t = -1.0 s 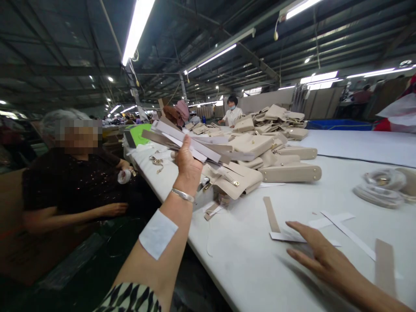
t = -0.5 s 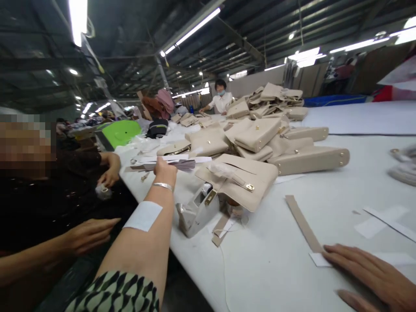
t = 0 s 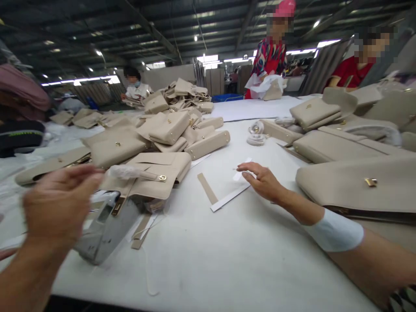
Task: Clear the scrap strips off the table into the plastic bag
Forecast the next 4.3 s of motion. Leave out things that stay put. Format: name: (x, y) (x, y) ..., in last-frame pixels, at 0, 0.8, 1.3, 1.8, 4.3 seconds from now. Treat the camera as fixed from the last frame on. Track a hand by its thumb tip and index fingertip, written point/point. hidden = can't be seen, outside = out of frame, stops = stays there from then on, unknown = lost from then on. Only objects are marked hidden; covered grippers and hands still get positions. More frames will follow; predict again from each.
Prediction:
beige scrap strip: (207, 188) (207, 166) (207, 163) (240, 159) hidden
thin white scrap strip: (200, 159) (200, 159) (201, 161) (239, 153) hidden
left hand: (109, 181)/(108, 178) (204, 171)/(203, 169) (208, 166)/(200, 163) (241, 167)/(243, 162) (266, 181)/(250, 167)
right hand: (245, 175)/(237, 172) (247, 181)/(241, 177) (242, 190)/(238, 185) (239, 193)/(238, 193) (237, 218)/(224, 215)

